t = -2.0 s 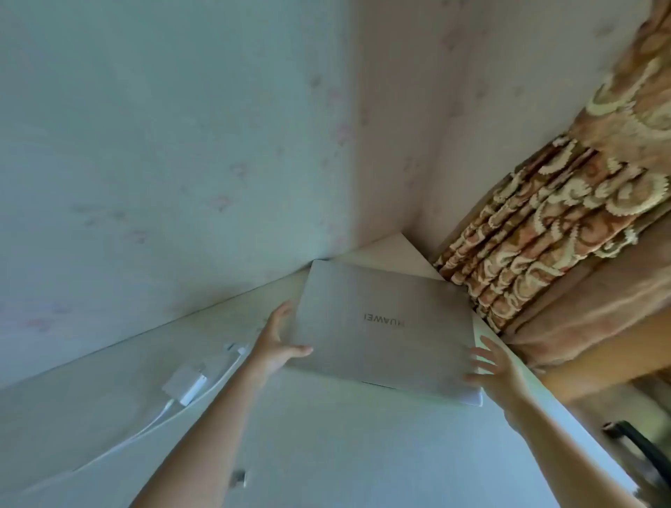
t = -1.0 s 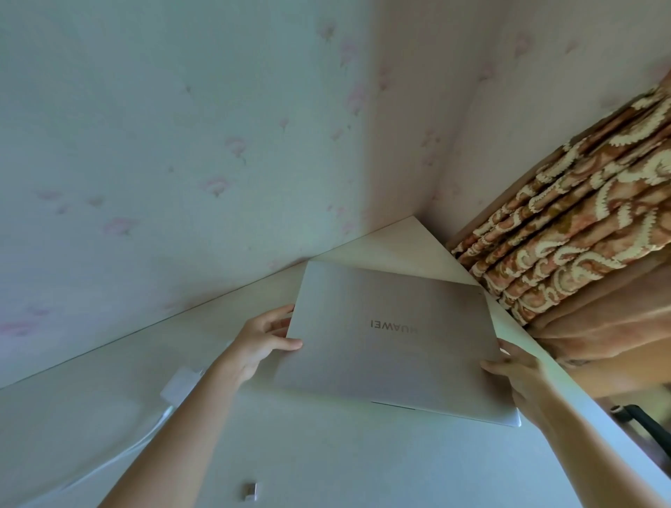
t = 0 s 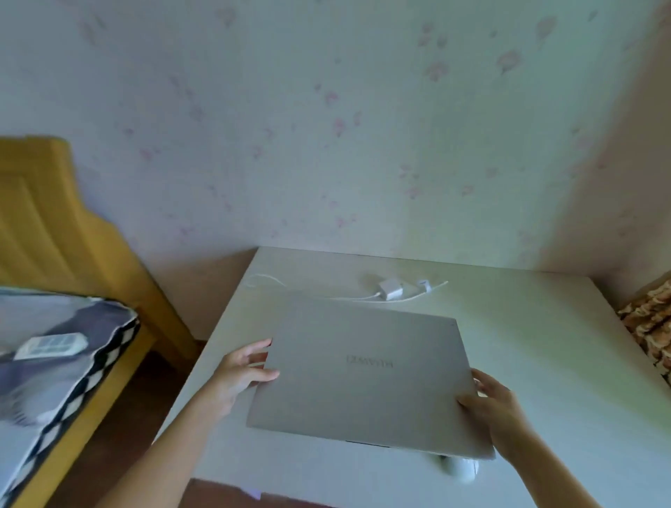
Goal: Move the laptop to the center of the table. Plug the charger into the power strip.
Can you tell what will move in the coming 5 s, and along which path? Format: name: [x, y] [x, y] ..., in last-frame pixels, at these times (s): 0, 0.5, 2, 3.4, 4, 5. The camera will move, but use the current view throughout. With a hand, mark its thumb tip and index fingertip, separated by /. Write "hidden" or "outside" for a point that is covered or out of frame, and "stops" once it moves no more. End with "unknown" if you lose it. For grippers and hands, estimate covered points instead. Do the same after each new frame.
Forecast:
silver Huawei laptop: [369, 372] [296, 404] [278, 341] [278, 341] [278, 341] hidden
white charger plug: [390, 288] [390, 288] [390, 288] [272, 243] [110, 277] [46, 350]
white charging cable: [341, 299] [341, 299] [341, 299] [302, 296] [123, 322] [49, 379]
left hand: [276, 380]/[273, 346] [203, 413]/[205, 381] [334, 335]/[337, 310] [256, 268]/[279, 240] [104, 295]/[118, 271] [52, 357]/[48, 341]
right hand: [458, 405]/[456, 373] [372, 429]/[380, 396] [390, 333]/[394, 316] [371, 301]/[363, 282] [178, 298]/[158, 277] [93, 336]/[84, 323]

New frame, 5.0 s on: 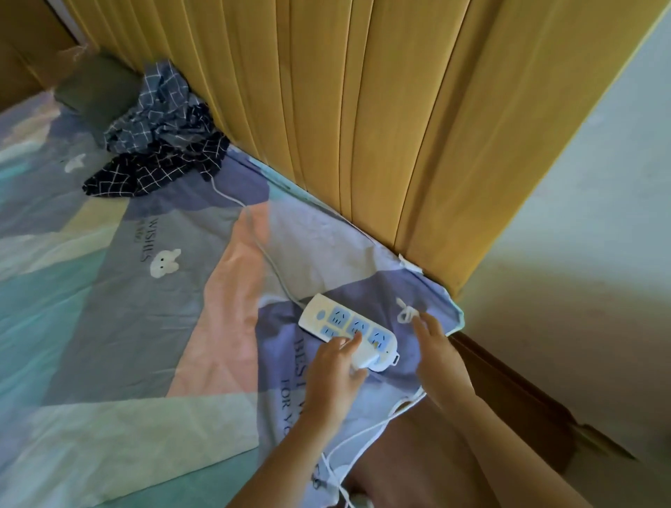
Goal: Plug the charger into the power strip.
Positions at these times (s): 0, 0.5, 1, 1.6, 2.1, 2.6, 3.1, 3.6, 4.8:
white charging cable: [372, 427] [374, 433] [369, 420] [360, 424] [359, 425] [355, 419] [367, 422] [377, 416] [375, 420]
left hand: [367, 368]/[361, 329] [358, 383]/[365, 340] [352, 373]/[377, 337] [341, 393]/[366, 350] [356, 379]/[365, 343] [351, 384]/[370, 348] [373, 362]/[372, 331] [370, 352]/[370, 344] [378, 378]/[368, 367]
right hand: [429, 360]/[413, 319] [406, 344]/[396, 326] [403, 339]/[394, 323] [400, 343]/[395, 322] [393, 343]/[393, 322] [395, 342]/[393, 319] [398, 346]/[393, 319] [394, 330]/[391, 317] [371, 346]/[376, 335]

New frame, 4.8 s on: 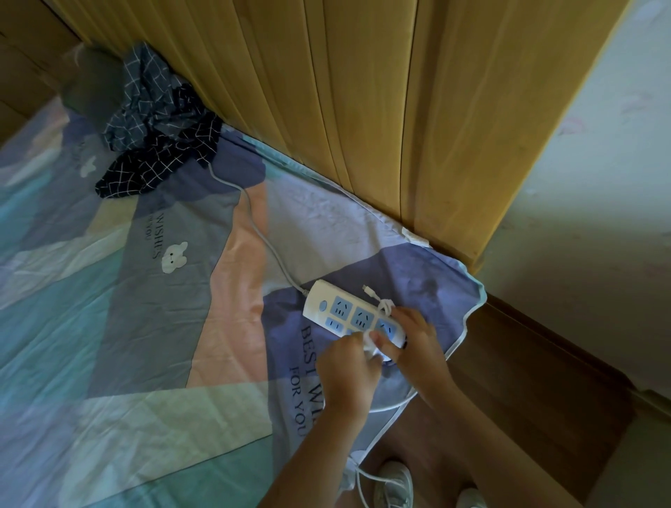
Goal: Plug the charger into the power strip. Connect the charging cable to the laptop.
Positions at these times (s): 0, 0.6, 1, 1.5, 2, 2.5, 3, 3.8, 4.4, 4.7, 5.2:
white charger plug: [370, 345] [369, 338] [369, 334] stops
white charging cable: [386, 408] [399, 405] [394, 409] [369, 458] outside outside outside outside outside outside outside
left hand: [387, 364]/[374, 353] [387, 391]/[379, 355] [401, 339]/[397, 277] outside unknown
right hand: [373, 332]/[384, 317] [382, 332]/[393, 313] [433, 331]/[421, 297] [606, 427]/[643, 373] unknown

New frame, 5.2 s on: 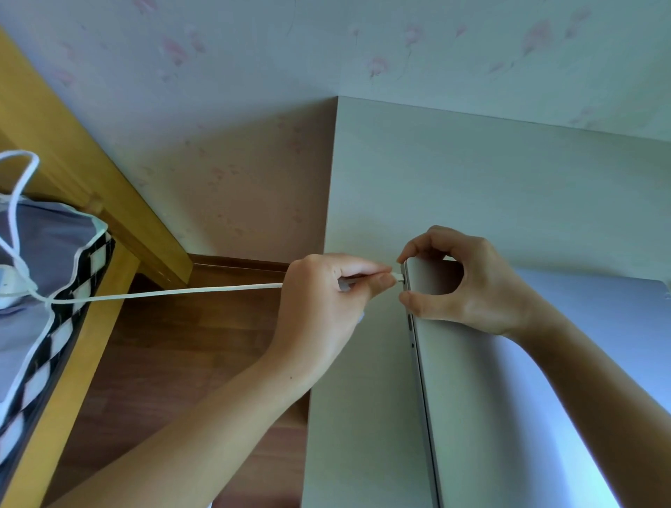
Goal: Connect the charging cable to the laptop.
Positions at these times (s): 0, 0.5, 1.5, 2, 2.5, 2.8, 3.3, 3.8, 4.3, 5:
silver Huawei laptop: [540, 398] [537, 398] [605, 412] [605, 412] [605, 412] [605, 412] [605, 412] [604, 409] [558, 402] [565, 402]
white charging cable: [173, 292] [180, 290] [148, 293] stops
small USB receiver: outside outside outside outside outside outside [665, 304] outside [669, 317] outside
left hand: [392, 275]/[392, 265] [394, 280]/[396, 271] [463, 326]/[447, 287] [650, 348]/[620, 312] outside/[670, 300] outside outside/[670, 305] outside [669, 281]/[635, 285] outside/[658, 288]
right hand: [404, 295]/[401, 261] [396, 291]/[393, 266] [477, 332]/[474, 296] [668, 354]/[659, 323] outside outside outside outside outside outside

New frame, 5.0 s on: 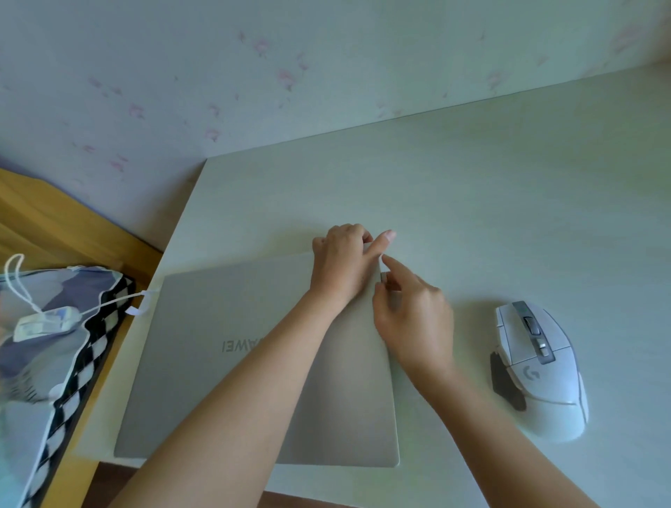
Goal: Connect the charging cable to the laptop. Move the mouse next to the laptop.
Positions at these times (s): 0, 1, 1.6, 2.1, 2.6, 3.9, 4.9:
white wireless mouse: [541, 367] [541, 367] [496, 343] [415, 339] [403, 333] [430, 322] [404, 417]
left hand: [388, 229]/[365, 253] [415, 343]/[395, 305] [419, 366]/[406, 317] [406, 316]/[388, 227] [367, 273]/[371, 218] [339, 361]/[342, 337] outside/[55, 372]
right hand: [387, 286]/[382, 259] [468, 368]/[467, 308] [473, 347]/[474, 310] [423, 300]/[376, 280] [409, 288]/[367, 277] [404, 342]/[414, 312] unknown

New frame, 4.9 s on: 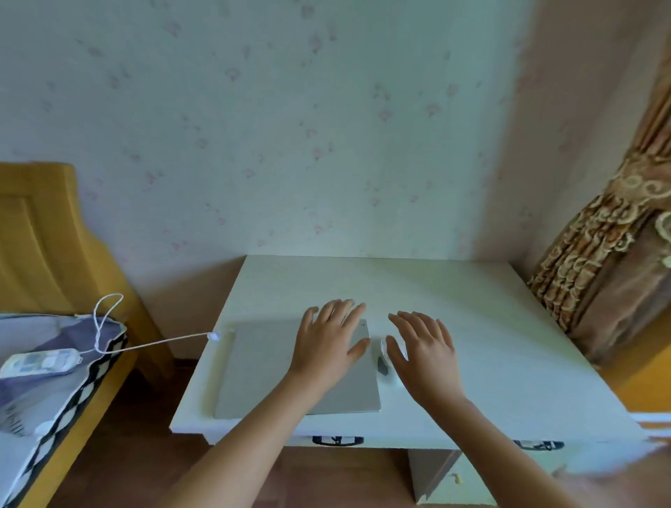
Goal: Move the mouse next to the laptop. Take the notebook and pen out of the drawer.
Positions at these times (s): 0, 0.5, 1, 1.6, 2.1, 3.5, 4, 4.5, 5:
left hand: [366, 337]/[359, 306] [392, 399]/[398, 356] outside unknown
right hand: [394, 338]/[395, 321] [443, 427]/[462, 396] unknown

